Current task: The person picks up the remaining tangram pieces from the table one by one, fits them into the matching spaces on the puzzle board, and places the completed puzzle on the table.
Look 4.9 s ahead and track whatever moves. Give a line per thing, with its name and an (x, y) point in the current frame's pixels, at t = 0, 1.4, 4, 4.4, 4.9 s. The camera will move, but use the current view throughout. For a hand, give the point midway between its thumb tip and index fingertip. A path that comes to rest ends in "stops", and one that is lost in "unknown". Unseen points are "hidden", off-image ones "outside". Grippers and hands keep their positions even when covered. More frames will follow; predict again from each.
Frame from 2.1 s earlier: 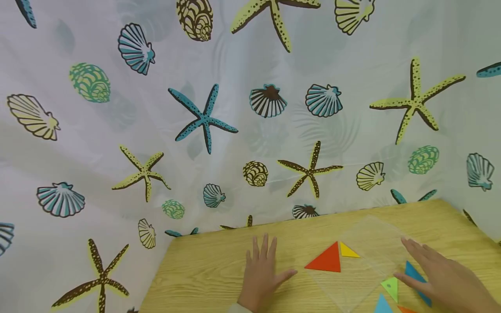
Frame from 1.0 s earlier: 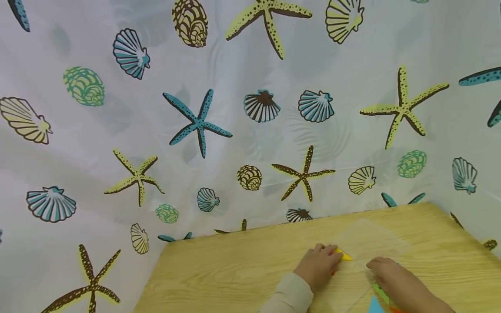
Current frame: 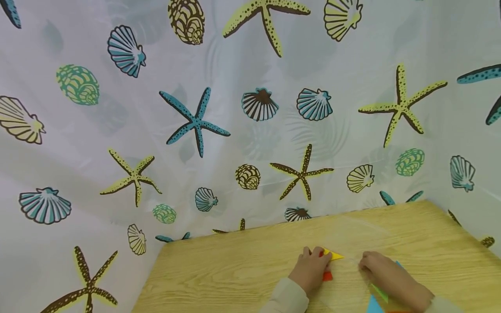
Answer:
clear plastic tangram case: (344, 261) (319, 266) (306, 274) stops
large light blue triangle: (374, 306) (374, 306) outside outside outside
left hand: (331, 256) (308, 277) (298, 285) (298, 285) (293, 286)
right hand: (357, 268) (333, 275) outside outside outside

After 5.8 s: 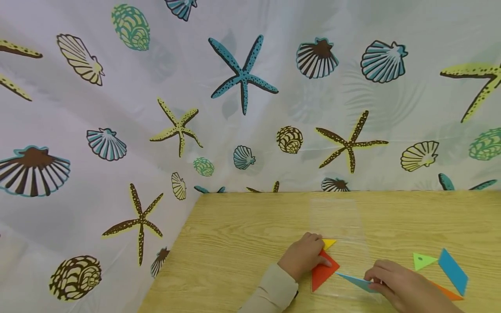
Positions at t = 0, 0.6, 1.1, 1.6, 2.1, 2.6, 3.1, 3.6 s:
large light blue triangle: (360, 283) (338, 292) (337, 288) (334, 285) (333, 285) (333, 285) (334, 286) (345, 288)
right hand: (361, 279) (339, 297) (337, 302) (337, 299) (334, 289) (334, 286) (336, 289) (363, 285)

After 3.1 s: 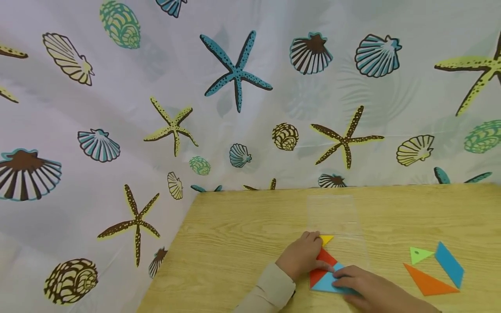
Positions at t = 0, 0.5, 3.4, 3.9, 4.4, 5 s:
large light blue triangle: (331, 282) (342, 283) stops
blue parallelogram: (449, 265) (449, 265) (449, 265) (448, 260) (439, 257) (437, 258)
right hand: (333, 285) (360, 281) unknown

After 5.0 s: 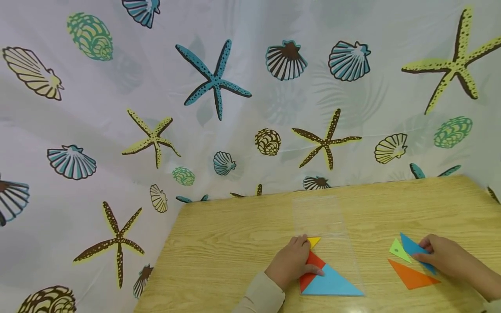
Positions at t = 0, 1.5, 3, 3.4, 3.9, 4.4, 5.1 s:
blue parallelogram: (416, 251) (405, 251) (348, 256) (339, 257) (338, 258) (338, 261) (343, 267)
right hand: (408, 246) (399, 248) (348, 255) (340, 258) (329, 254) stops

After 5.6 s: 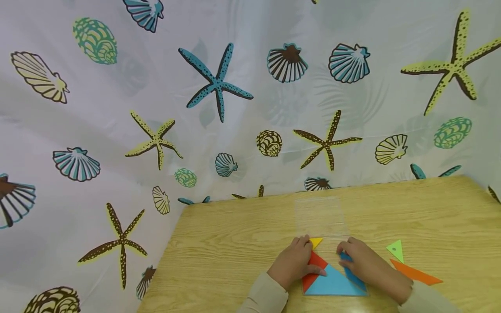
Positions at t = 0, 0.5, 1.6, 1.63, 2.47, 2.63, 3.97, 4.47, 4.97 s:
right hand: (335, 255) (336, 255) (344, 247) (346, 247) (394, 263) (396, 267) unknown

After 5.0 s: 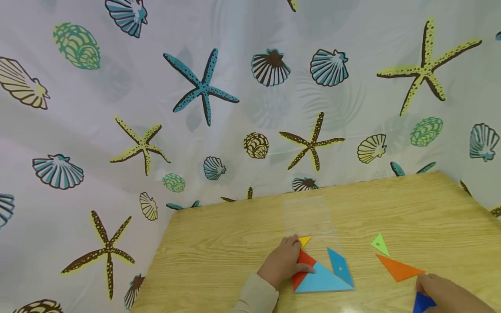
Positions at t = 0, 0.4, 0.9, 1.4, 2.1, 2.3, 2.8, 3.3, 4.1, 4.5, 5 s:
dark blue square: (423, 304) (404, 299) (391, 297) (374, 275) (326, 256) (323, 254) (318, 251) (314, 248) (310, 245) stops
right hand: (409, 296) (393, 292) (379, 280) (365, 264) (327, 252) (322, 251) (319, 254) (317, 252) (313, 251) stops

